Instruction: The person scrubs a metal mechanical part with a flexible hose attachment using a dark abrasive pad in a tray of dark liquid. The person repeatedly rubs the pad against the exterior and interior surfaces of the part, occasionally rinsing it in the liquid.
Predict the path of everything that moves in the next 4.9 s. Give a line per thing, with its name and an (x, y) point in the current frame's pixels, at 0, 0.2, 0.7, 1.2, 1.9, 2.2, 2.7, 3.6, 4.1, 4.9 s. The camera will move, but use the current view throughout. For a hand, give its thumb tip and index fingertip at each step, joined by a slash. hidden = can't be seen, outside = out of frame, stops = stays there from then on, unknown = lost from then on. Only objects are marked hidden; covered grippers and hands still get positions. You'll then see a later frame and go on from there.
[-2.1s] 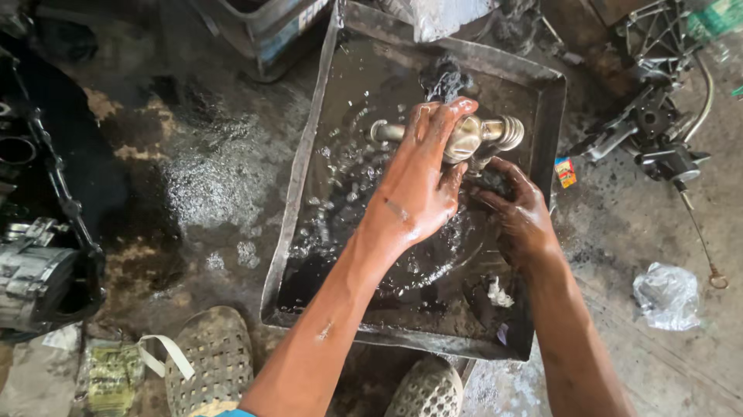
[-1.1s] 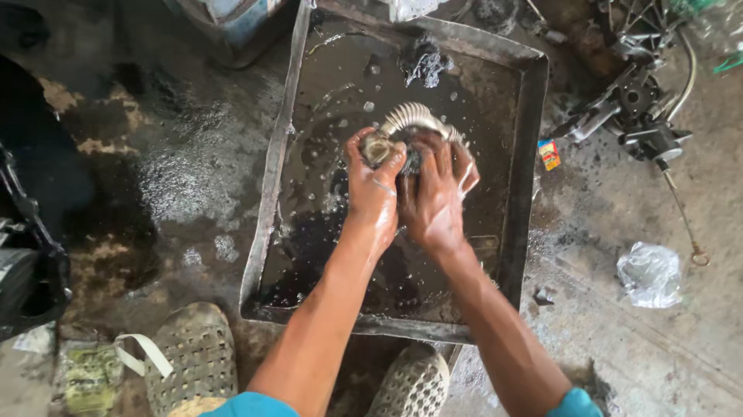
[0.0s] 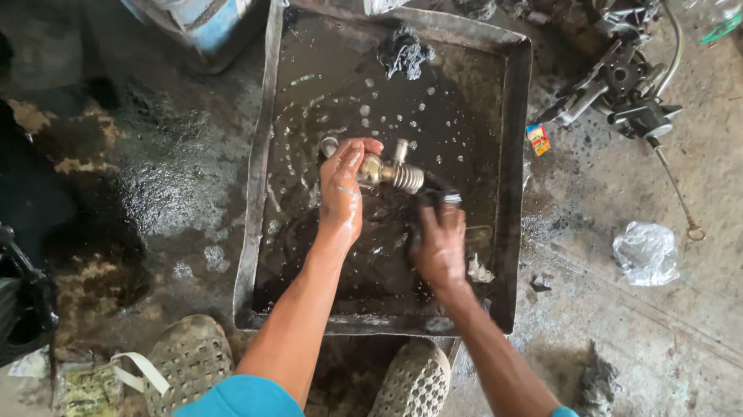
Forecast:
metal engine part with corrugated pipe: (374, 169) (375, 183) (343, 182) (353, 185) (367, 194) (366, 174) (374, 174) (375, 168) (345, 175) (375, 172)
dark abrasive scrubbing pad: (430, 208) (454, 204) (351, 161) (366, 175) (452, 159) (366, 170) (372, 187) (392, 173) (429, 178) (414, 185)
left hand: (360, 148)/(374, 149) (359, 155)/(369, 138) (331, 171)/(365, 173) (335, 171)/(366, 173) (331, 185)/(364, 177) (341, 164)/(366, 154) (345, 177)/(379, 167) (367, 166)/(398, 167) (348, 168)/(346, 161) (397, 179)/(380, 166)
right hand: (427, 236)/(425, 201) (449, 208)/(466, 173) (347, 159)/(346, 135) (366, 164)/(373, 155) (442, 164)/(446, 131) (377, 213)/(373, 167) (381, 219)/(369, 188) (382, 189)/(398, 154) (426, 193)/(437, 174) (402, 203)/(402, 177)

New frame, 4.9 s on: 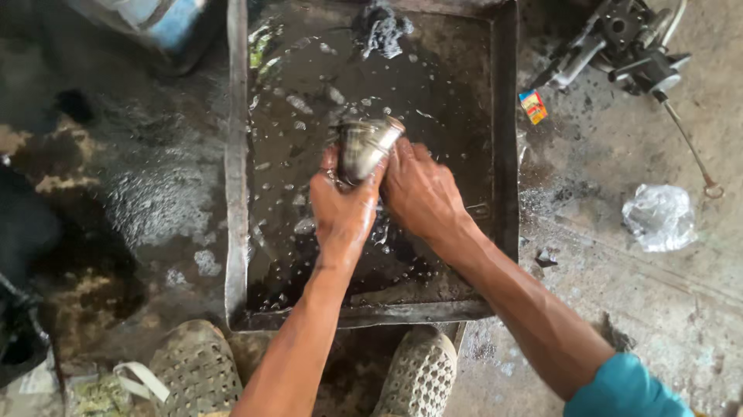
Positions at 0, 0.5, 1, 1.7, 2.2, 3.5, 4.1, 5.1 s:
metal engine part with corrugated pipe: (362, 151) (356, 142) (337, 137) (351, 149) (355, 155) (356, 141) (364, 150) (363, 150)
dark abrasive scrubbing pad: (406, 162) (396, 168) (430, 163) (406, 146) (402, 172) (383, 161) (395, 164) (394, 186)
left hand: (385, 157)/(368, 144) (372, 147)/(365, 151) (350, 155)/(317, 118) (349, 173)/(325, 125) (361, 201)/(346, 142) (396, 180)/(388, 154) (394, 194)/(365, 142) (395, 193)/(365, 151)
right hand: (395, 183)/(394, 155) (405, 184)/(402, 142) (446, 144)/(443, 138) (406, 150)/(413, 132) (414, 206)/(388, 169) (385, 187)/(382, 141) (401, 169)/(399, 135) (402, 194)/(401, 171)

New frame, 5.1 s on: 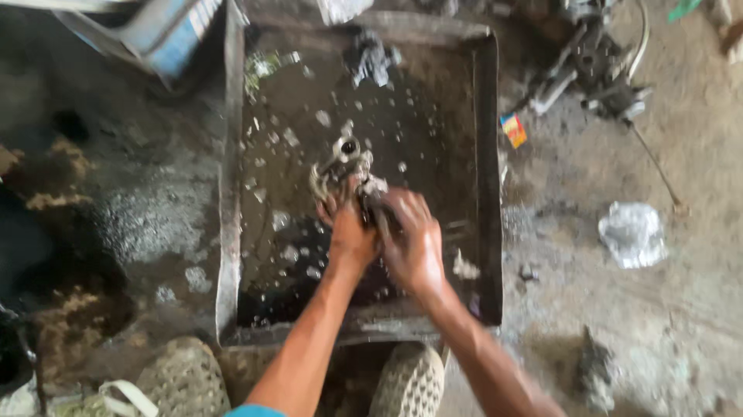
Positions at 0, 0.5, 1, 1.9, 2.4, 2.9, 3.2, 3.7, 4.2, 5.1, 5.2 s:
metal engine part with corrugated pipe: (348, 174) (335, 179) (336, 190) (329, 189) (338, 173) (277, 191) (293, 195) (307, 181) (312, 171) (312, 177) (323, 179)
dark abrasive scrubbing pad: (377, 208) (358, 197) (399, 195) (350, 178) (387, 179) (388, 181) (442, 169) (335, 166) (416, 171) (429, 160) (426, 159)
left hand: (380, 213)/(350, 175) (372, 201)/(357, 175) (341, 192)/(333, 176) (355, 214)/(341, 171) (327, 172)/(327, 154) (241, 172)/(269, 160) (258, 178)/(297, 166) (280, 166)/(307, 158) (284, 149)/(316, 155) (285, 155)/(319, 170) (297, 152)/(320, 163)
right hand: (384, 216)/(383, 195) (361, 191)/(358, 174) (410, 210)/(400, 181) (361, 171)/(353, 152) (380, 197)/(378, 162) (402, 188)/(395, 152) (466, 147)/(428, 146) (311, 147)/(313, 133) (403, 175)/(411, 158) (432, 128)/(416, 129) (439, 136)/(417, 115)

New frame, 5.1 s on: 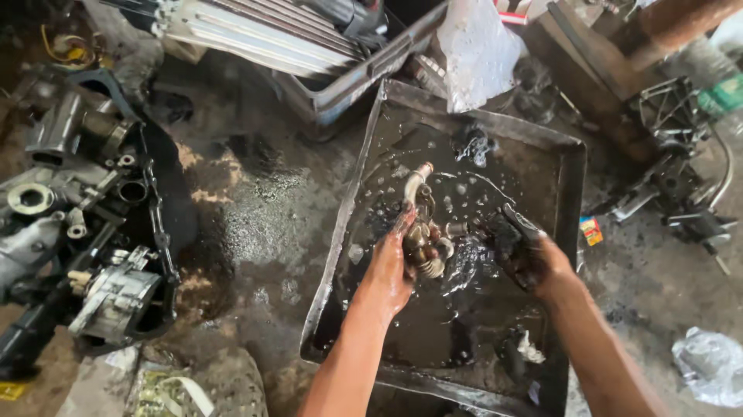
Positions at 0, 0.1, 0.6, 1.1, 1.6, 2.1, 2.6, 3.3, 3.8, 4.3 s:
metal engine part with corrugated pipe: (423, 232) (431, 235) (461, 218) (420, 219) (429, 231) (429, 252) (433, 270) (440, 243) (425, 257) (416, 262)
dark abrasive scrubbing pad: (509, 243) (517, 238) (497, 213) (513, 193) (475, 263) (461, 254) (458, 271) (492, 249) (506, 259) (457, 257)
left hand: (408, 210)/(428, 228) (416, 210)/(430, 223) (457, 221)/(466, 221) (440, 259)/(434, 256) (440, 257)/(446, 222) (439, 257)/(402, 250) (422, 266)/(434, 260) (436, 277)/(445, 253) (450, 255)/(427, 265) (434, 267)/(420, 257)
right hand: (517, 217)/(499, 216) (535, 220)/(512, 202) (506, 205)/(504, 184) (493, 198)/(500, 191) (469, 287)/(476, 249) (470, 289)/(462, 245) (447, 282)/(443, 259) (480, 264)/(492, 232) (497, 272)/(493, 233) (462, 280)/(457, 235)

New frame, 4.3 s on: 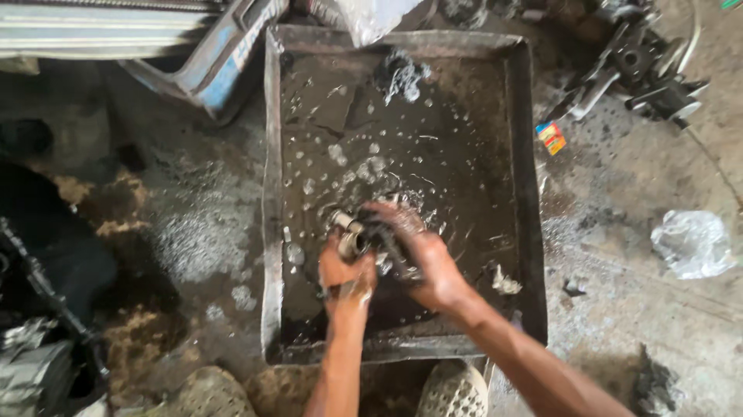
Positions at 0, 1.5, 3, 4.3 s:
metal engine part with corrugated pipe: (354, 235) (397, 221) (409, 168) (604, 110)
dark abrasive scrubbing pad: (385, 232) (510, 187) (461, 195) (530, 218)
left hand: (374, 237)/(358, 228) (388, 220)/(384, 208) (415, 191)/(401, 166) (577, 185)/(579, 76)
right hand: (397, 254)/(378, 207) (509, 157)/(485, 146) (443, 230)/(447, 155) (561, 174)/(511, 177)

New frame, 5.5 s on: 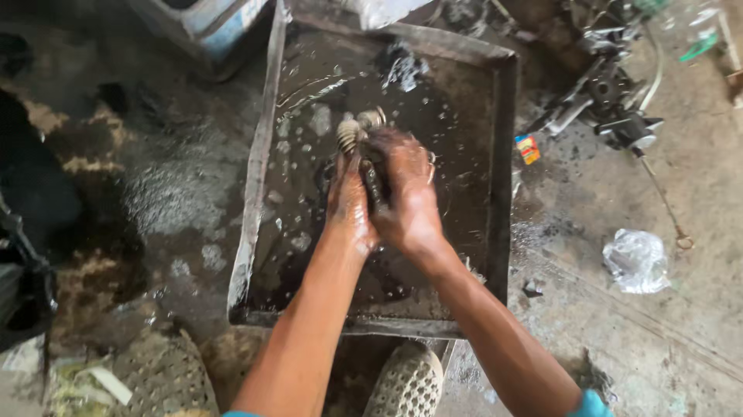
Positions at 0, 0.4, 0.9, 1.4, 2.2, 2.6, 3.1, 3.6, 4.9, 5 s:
metal engine part with corrugated pipe: (362, 141) (357, 146) (374, 163) (389, 179) (358, 180) (358, 176) (379, 175) (381, 181) (455, 128) (477, 108)
dark abrasive scrubbing pad: (376, 162) (380, 161) (408, 164) (435, 176) (428, 190) (409, 184) (414, 187) (477, 204) (516, 160) (560, 132)
left hand: (360, 144)/(361, 130) (348, 142)/(368, 137) (366, 152)/(371, 149) (401, 176)/(400, 160) (311, 150)/(336, 154) (304, 153)/(337, 149) (379, 181)/(380, 173) (370, 228)/(400, 211) (358, 148)/(394, 129) (399, 163)/(416, 133)
right hand: (380, 190)/(387, 142) (390, 181)/(383, 150) (402, 187)/(399, 154) (457, 133)/(443, 157) (444, 189)/(425, 168) (408, 207)/(430, 179) (390, 218)/(402, 181) (474, 185)/(465, 175) (529, 129)/(510, 114) (602, 110)/(579, 102)

